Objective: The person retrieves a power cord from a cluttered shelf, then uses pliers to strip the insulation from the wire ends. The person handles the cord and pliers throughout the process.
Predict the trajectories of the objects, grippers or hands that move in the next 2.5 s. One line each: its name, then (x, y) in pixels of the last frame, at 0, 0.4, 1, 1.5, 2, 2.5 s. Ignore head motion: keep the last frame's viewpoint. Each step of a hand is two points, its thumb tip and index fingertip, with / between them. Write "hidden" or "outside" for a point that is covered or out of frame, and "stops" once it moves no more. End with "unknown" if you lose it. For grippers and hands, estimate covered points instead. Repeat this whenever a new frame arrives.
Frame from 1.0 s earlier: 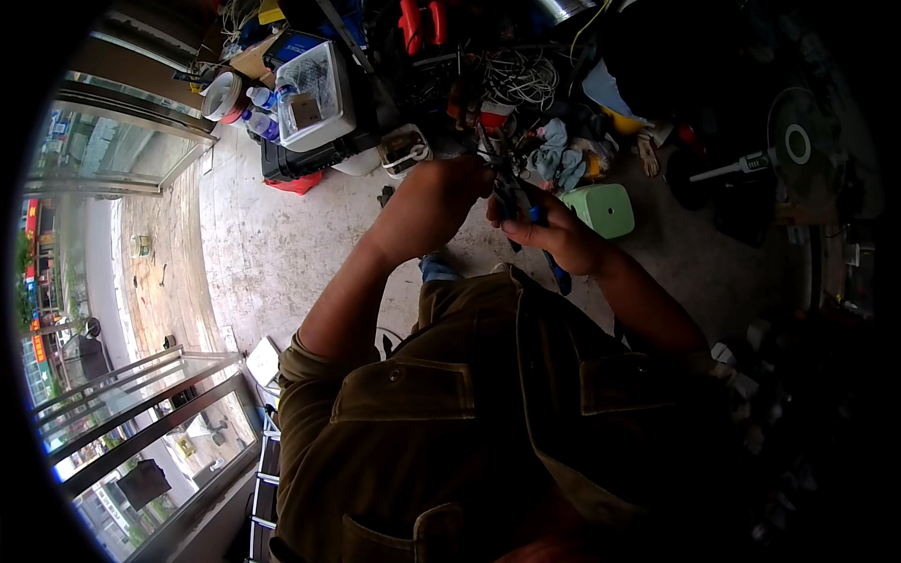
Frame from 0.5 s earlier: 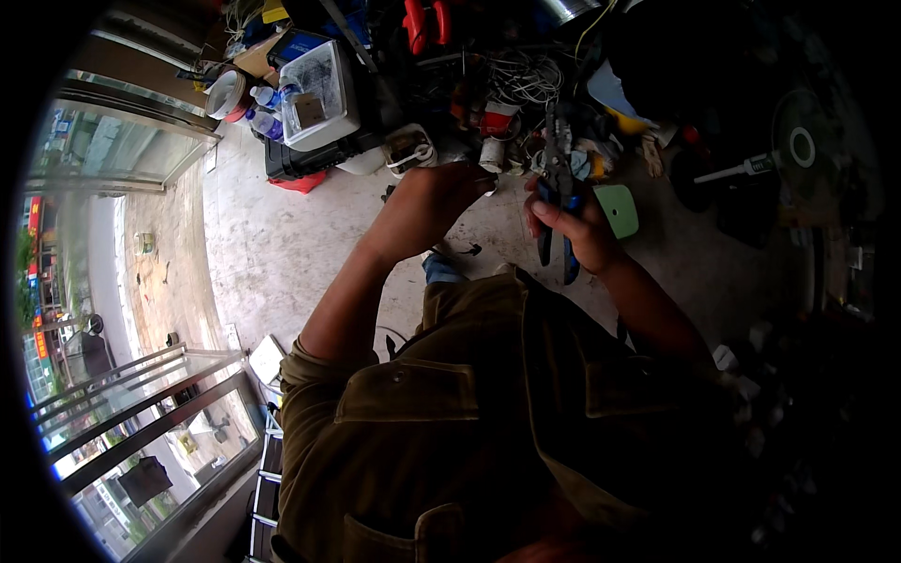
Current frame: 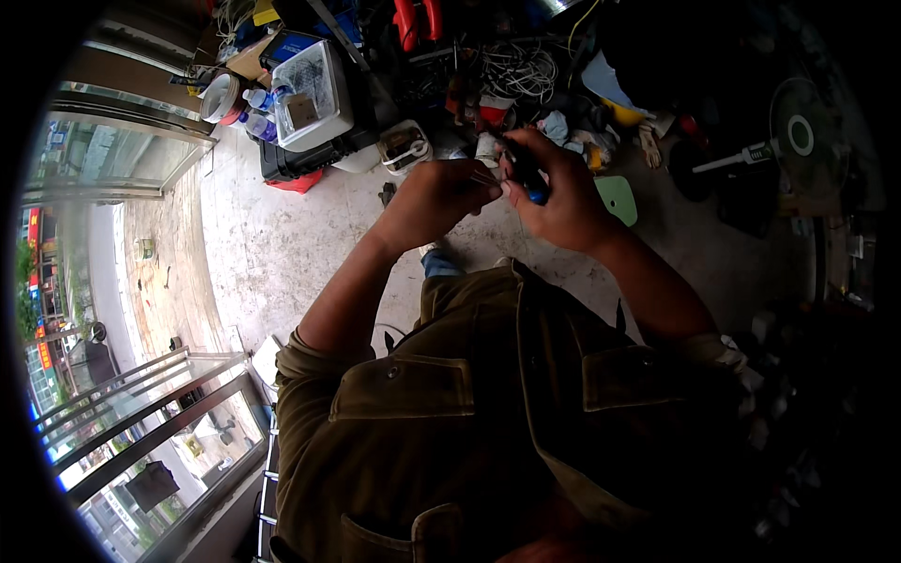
blue and black wire stripping pliers: (522, 166) (558, 142) (587, 134) (561, 141) (542, 219) (536, 208)
thin power cord: (487, 180) (501, 169) (502, 173) (506, 176) (446, 138) (490, 161)
left hand: (492, 195)/(491, 189) (497, 179)/(501, 169) (493, 178)/(491, 171) (496, 184)/(492, 179) (465, 164)/(456, 163) (483, 169)/(479, 166)
right hand: (509, 182)/(502, 143) (523, 154)/(522, 135) (551, 167)/(552, 126) (529, 166)/(524, 136) (538, 260)/(512, 227) (529, 241)/(513, 215)

